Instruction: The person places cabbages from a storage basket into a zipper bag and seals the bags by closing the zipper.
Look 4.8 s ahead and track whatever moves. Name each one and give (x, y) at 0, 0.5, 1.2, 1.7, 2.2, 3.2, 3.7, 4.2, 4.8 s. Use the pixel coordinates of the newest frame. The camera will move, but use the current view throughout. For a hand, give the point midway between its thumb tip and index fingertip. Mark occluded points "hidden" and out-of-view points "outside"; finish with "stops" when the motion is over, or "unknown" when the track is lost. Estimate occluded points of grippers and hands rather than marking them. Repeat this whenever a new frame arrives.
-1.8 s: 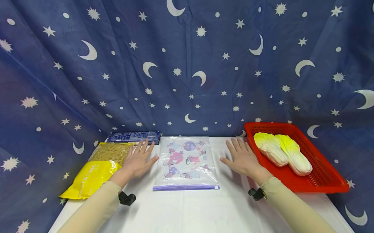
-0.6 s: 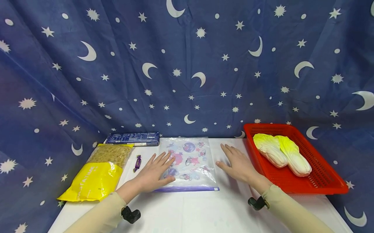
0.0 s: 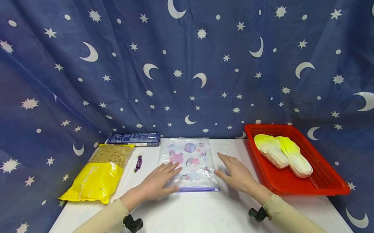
clear zipper bag with purple zip: (186, 164) (186, 164) (186, 164) (188, 166) (190, 174) (188, 171) (186, 178) stops
left hand: (179, 178) (181, 181) (182, 185) (186, 188) (198, 191) (209, 175) (202, 170) (189, 163) (188, 162)
right hand: (215, 162) (213, 172) (212, 180) (222, 178) (233, 179) (222, 169) (218, 168) (219, 167) (216, 169)

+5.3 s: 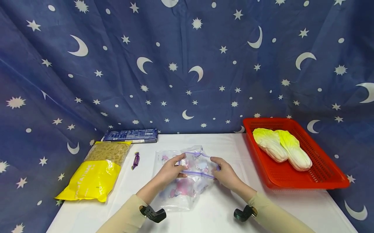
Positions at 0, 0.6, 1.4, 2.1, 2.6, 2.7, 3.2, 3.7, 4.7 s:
napa cabbage: (271, 144) (271, 144) (271, 144) (271, 144) (271, 144) (271, 144) (270, 145) (270, 146) (269, 153)
right hand: (211, 165) (213, 162) (218, 160) (276, 127) (275, 137) (274, 139) (272, 145) (272, 148) (269, 150)

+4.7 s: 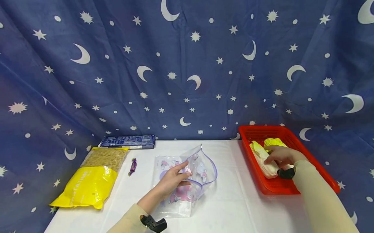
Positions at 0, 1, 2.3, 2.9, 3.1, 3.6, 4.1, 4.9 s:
napa cabbage: (264, 159) (262, 160) (263, 159) (263, 158) (264, 155) (267, 139) (251, 135) (217, 155)
right hand: (264, 156) (262, 158) (262, 159) (263, 157) (266, 154) (272, 139) (258, 136) (224, 155)

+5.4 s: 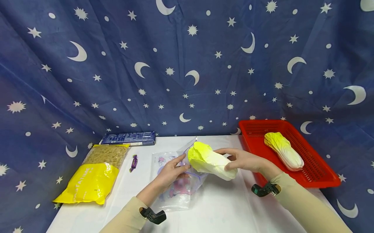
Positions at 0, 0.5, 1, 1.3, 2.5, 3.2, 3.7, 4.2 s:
clear zipper bag with purple zip: (179, 177) (178, 176) (176, 175) (176, 174) (175, 173) (176, 170) (175, 168) (176, 167)
napa cabbage: (212, 162) (212, 167) (215, 171) (214, 171) (207, 161) (201, 161) (199, 162) (199, 163)
left hand: (187, 160) (187, 161) (188, 162) (190, 162) (194, 164) stops
right hand: (218, 161) (218, 167) (219, 169) (216, 168) (210, 157) (205, 157) (203, 159) (204, 163)

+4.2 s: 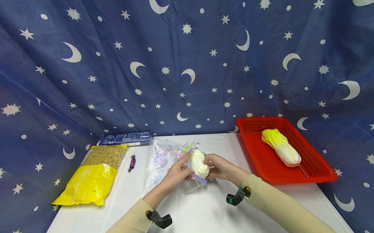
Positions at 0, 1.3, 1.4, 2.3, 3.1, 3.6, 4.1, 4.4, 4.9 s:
clear zipper bag with purple zip: (174, 166) (173, 163) (174, 162) (174, 162) (184, 160) (185, 151) (183, 148) (183, 146) (183, 144)
napa cabbage: (196, 162) (194, 164) (194, 164) (193, 164) (188, 157) (187, 150) (185, 144) (184, 143) (182, 146)
left hand: (191, 162) (192, 161) (193, 161) (188, 160) (176, 148) (173, 136) (171, 128) (171, 124) (170, 117)
right hand: (201, 161) (196, 164) (196, 165) (203, 168) (204, 151) (203, 139) (202, 129) (201, 126) (201, 122)

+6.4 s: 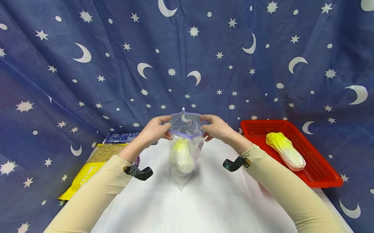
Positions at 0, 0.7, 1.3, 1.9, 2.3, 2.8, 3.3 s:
clear zipper bag with purple zip: (185, 148) (174, 146) (172, 155) (180, 160) (181, 161) stops
napa cabbage: (183, 157) (168, 156) (162, 163) (167, 167) (168, 165) stops
left hand: (170, 121) (163, 118) (170, 126) (184, 136) (190, 141) (192, 145) (192, 147)
right hand: (200, 123) (194, 127) (194, 140) (205, 149) (209, 153) (210, 156) (221, 148)

